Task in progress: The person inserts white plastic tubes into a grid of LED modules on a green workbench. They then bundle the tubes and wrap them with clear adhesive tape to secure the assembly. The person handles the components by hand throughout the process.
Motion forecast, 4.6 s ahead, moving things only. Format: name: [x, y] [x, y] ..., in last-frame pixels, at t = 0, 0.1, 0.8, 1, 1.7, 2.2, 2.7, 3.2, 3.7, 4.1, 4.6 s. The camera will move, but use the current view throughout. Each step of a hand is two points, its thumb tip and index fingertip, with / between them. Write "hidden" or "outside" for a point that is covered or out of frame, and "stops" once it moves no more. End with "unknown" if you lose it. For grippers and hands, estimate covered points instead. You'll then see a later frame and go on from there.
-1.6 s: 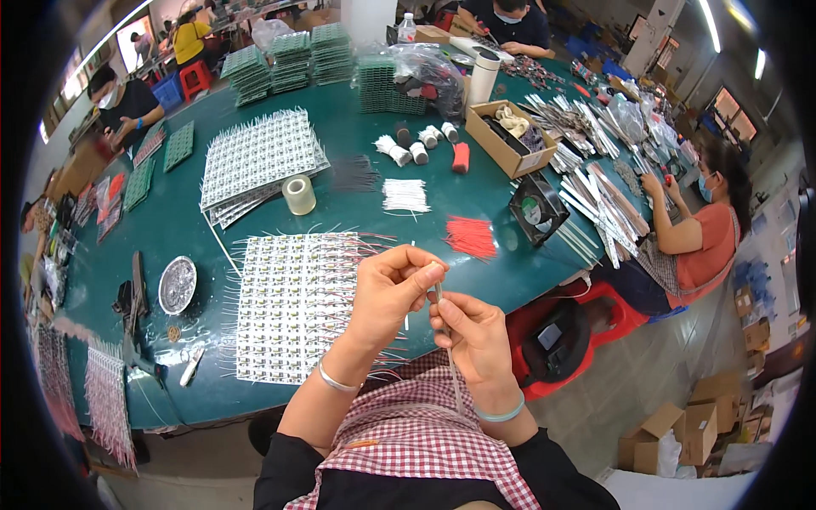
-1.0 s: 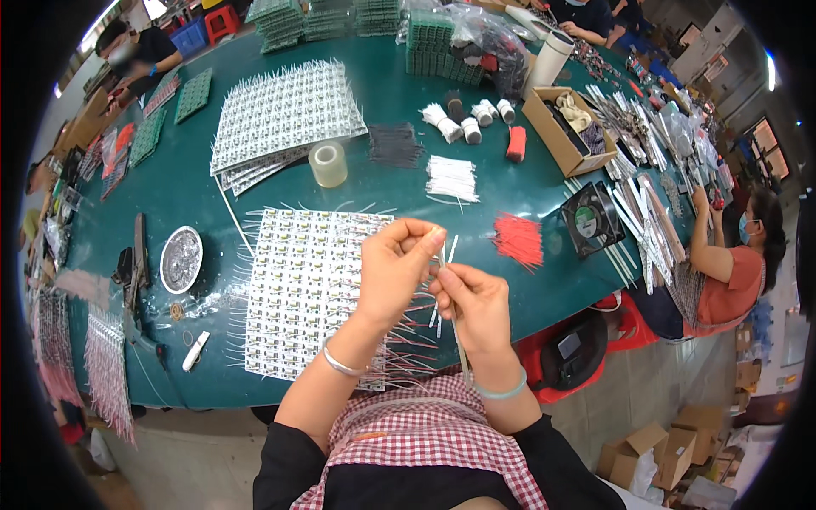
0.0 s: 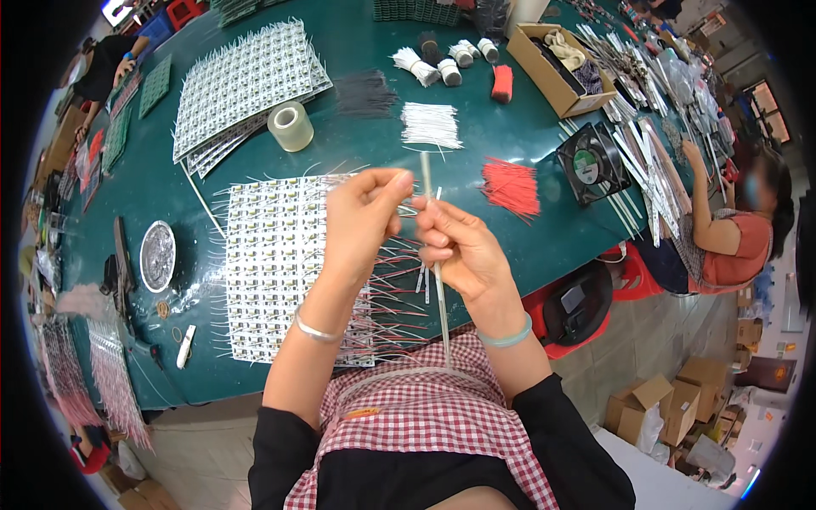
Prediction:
roll of clear adhesive tape: [291, 126] [291, 126] [291, 126] [291, 126] [333, 136] [385, 213] [364, 239] [362, 249] [376, 265] [372, 264] [365, 263]
bundle of long thin whitish strips: [436, 259] [444, 256] [450, 252] [446, 238] [437, 211] [447, 248] [395, 272] [403, 270] [399, 270] [409, 268] [399, 289]
left hand: [411, 178]/[411, 188] [412, 205]/[411, 213] [458, 274]/[457, 285] [439, 251]/[436, 255] [330, 163]/[299, 130] [369, 266]/[340, 202] [319, 272]/[314, 264] [338, 278]/[329, 266] [352, 280]/[349, 273] [338, 257]/[334, 250] [372, 287]/[367, 240]
right hand: [437, 204]/[414, 200] [451, 196]/[429, 189] [457, 184]/[439, 177] [450, 179]/[434, 173] [428, 172]/[413, 164] [431, 242]/[411, 226] [400, 283]/[381, 267] [401, 282]/[382, 266] [396, 271]/[385, 267] [406, 271]/[392, 268] [399, 291]/[384, 284]

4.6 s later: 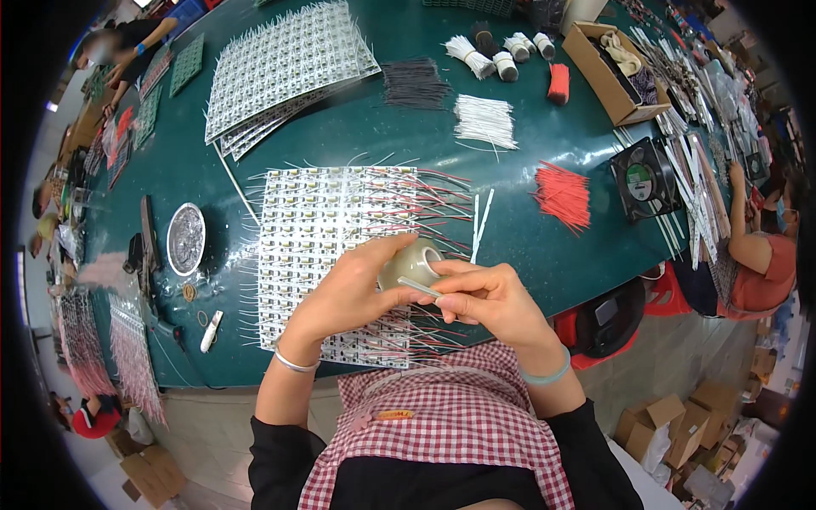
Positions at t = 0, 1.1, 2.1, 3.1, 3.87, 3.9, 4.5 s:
roll of clear adhesive tape: [409, 266] [430, 246] [464, 262] [441, 275] stops
bundle of long thin whitish strips: [444, 297] [491, 300] [512, 305] [493, 300] [487, 292] stops
left hand: [414, 291]/[413, 241] [418, 298]/[424, 213] [408, 257]/[425, 287] [420, 273]/[413, 270] [424, 262]/[412, 267] [424, 260]/[412, 267] [432, 254]/[417, 264]
right hand: [443, 300]/[428, 291] [502, 257]/[482, 255] [504, 298]/[486, 280] [480, 284]/[460, 280] [480, 274]/[460, 273] stops

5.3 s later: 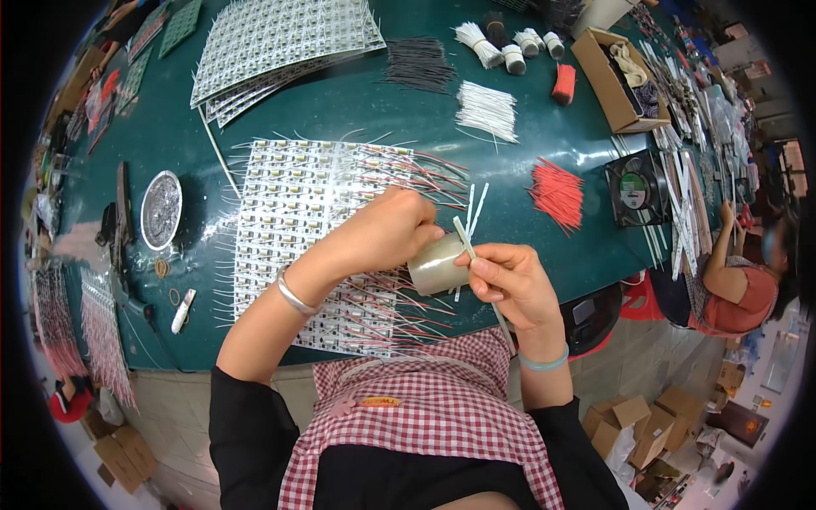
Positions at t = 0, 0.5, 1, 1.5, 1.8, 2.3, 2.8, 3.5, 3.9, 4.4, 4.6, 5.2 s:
roll of clear adhesive tape: [439, 264] [442, 262] [438, 261] [439, 257] [443, 260] [439, 259] [437, 259] [448, 284] [452, 290] [456, 269] [452, 264] [453, 261]
bundle of long thin whitish strips: [486, 283] [488, 286] [485, 287] [486, 283] [487, 285] [486, 285] [485, 286] [523, 277] [532, 276] [517, 279] [521, 279] [518, 292]
left hand: [442, 235]/[423, 240] [440, 245]/[436, 235] [423, 243]/[426, 224] [442, 234]/[453, 207] [445, 237]/[457, 218] [433, 239]/[436, 222] [429, 233]/[424, 227] [442, 271]/[442, 260] [436, 281]/[442, 269] [424, 264]/[413, 218] [454, 307]/[442, 229] [437, 287]/[462, 232]
right hand: [479, 263]/[460, 260] [478, 264]/[460, 261] [471, 266]/[454, 265] [474, 262]/[457, 261] [472, 262]/[454, 260] [472, 263]/[454, 260] [471, 264]/[454, 262] [478, 256]/[467, 243] [467, 287]/[461, 276] [475, 263]/[471, 254] [477, 262]/[473, 254] [476, 290]/[473, 286]

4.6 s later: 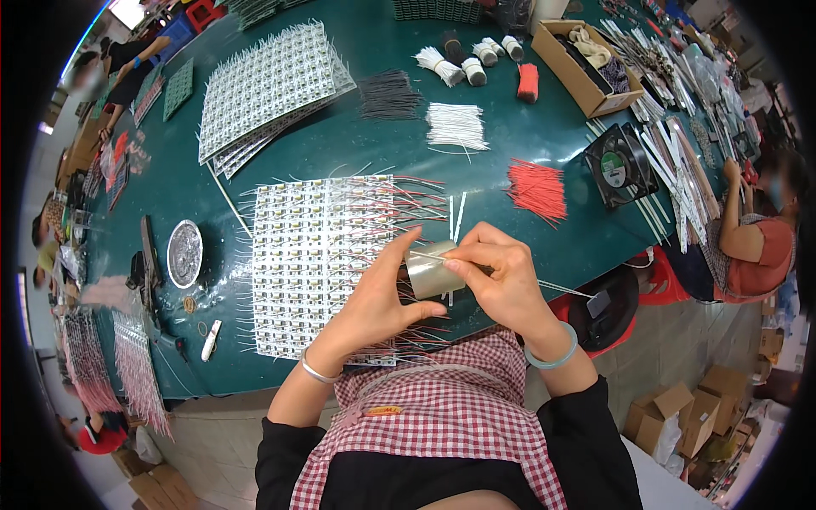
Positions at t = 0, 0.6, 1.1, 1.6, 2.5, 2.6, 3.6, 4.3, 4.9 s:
roll of clear adhesive tape: [433, 269] [432, 266] [429, 258] [423, 256] [426, 255] [426, 254] [423, 258] stops
left hand: [443, 309]/[423, 240] [424, 293]/[435, 239] [421, 281]/[427, 236] [412, 280]/[411, 275] [413, 274]/[408, 263] [413, 271]/[408, 262] [411, 268]/[402, 260] [416, 269]/[408, 253] [418, 266]/[410, 250]
right hand: [454, 263]/[450, 257] [456, 289]/[454, 286] [446, 281]/[447, 280] [445, 286]/[447, 278] [445, 274]/[441, 265] [444, 276]/[441, 267] [443, 274]/[438, 268] [463, 279]/[455, 268] [457, 259]/[450, 253]

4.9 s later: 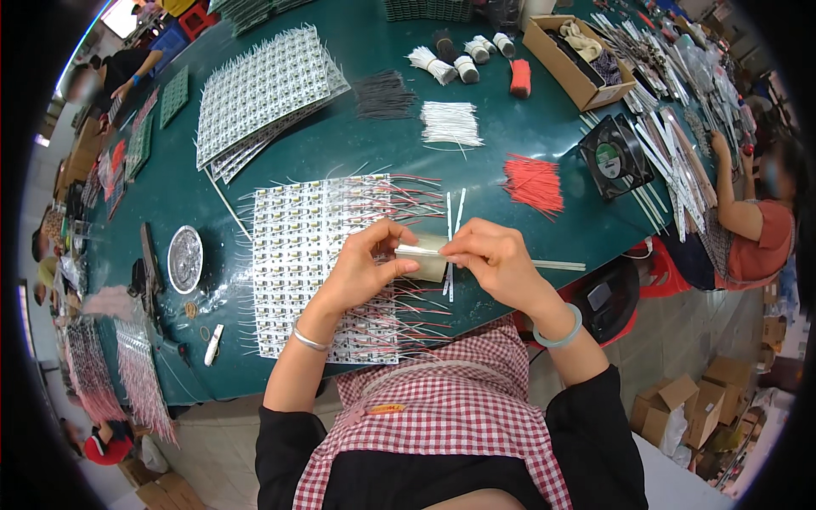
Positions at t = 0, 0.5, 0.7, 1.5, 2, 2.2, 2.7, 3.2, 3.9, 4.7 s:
roll of clear adhesive tape: [423, 258] [418, 259] [416, 261] [421, 262] [422, 264] [420, 265] [418, 272] [415, 275] stops
bundle of long thin whitish strips: [491, 259] [502, 269] [498, 266] [495, 267] [489, 261] [494, 255] [487, 249] [484, 249] [476, 244] [465, 224]
left hand: [417, 264]/[408, 247] [405, 251]/[398, 251] [395, 250]/[389, 251] [411, 266]/[401, 248] [414, 271]/[407, 258] [409, 262]/[402, 257] [398, 254]/[391, 260] [391, 260]/[384, 267] [388, 285]/[383, 286] [389, 292]/[390, 302]
right hand: [456, 255]/[449, 249] [450, 266]/[448, 255] [448, 262]/[445, 258] [465, 264]/[458, 257] [461, 258]/[453, 257] [466, 261]/[461, 249] [460, 257]/[457, 249] [458, 261]/[456, 253] [447, 263]/[446, 257] [423, 294]/[436, 275]

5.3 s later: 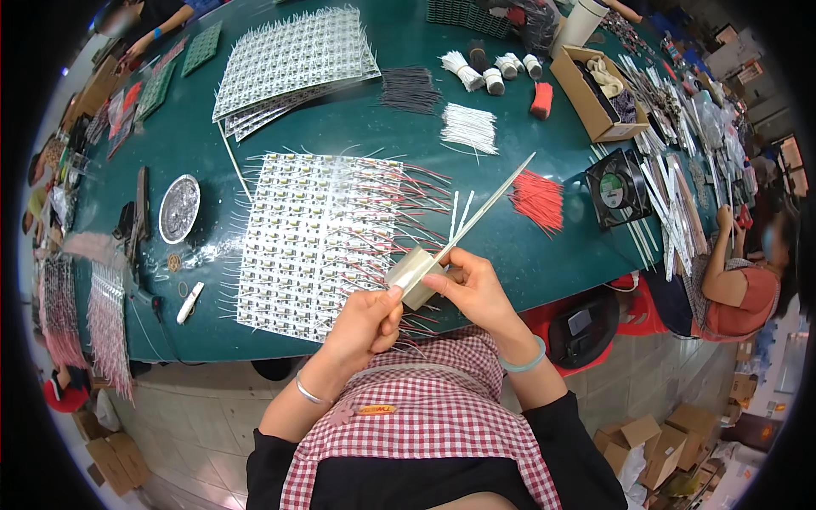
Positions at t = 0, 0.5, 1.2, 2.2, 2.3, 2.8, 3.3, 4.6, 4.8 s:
roll of clear adhesive tape: [416, 278] [414, 278] [414, 284] [418, 291] [419, 292] [430, 295] [437, 303] [444, 303] [445, 304]
bundle of long thin whitish strips: [468, 226] [464, 221] [453, 221] [434, 223] [438, 218] [448, 226] [470, 239] [484, 236] [473, 233]
left hand: [396, 286]/[391, 319] [406, 301]/[391, 317] [409, 311]/[399, 323] [415, 322]/[404, 332] [414, 323]/[402, 330] [408, 321]/[417, 337] [435, 341]/[429, 345] [442, 341]/[432, 334] [438, 338]/[432, 335]
right hand: [427, 278]/[430, 267] [427, 275]/[427, 266] [431, 278]/[422, 258] [427, 277]/[421, 264] [428, 280]/[423, 265] [450, 285]/[441, 268] [450, 292]/[438, 276] [464, 289]/[446, 277] [465, 291]/[446, 279]

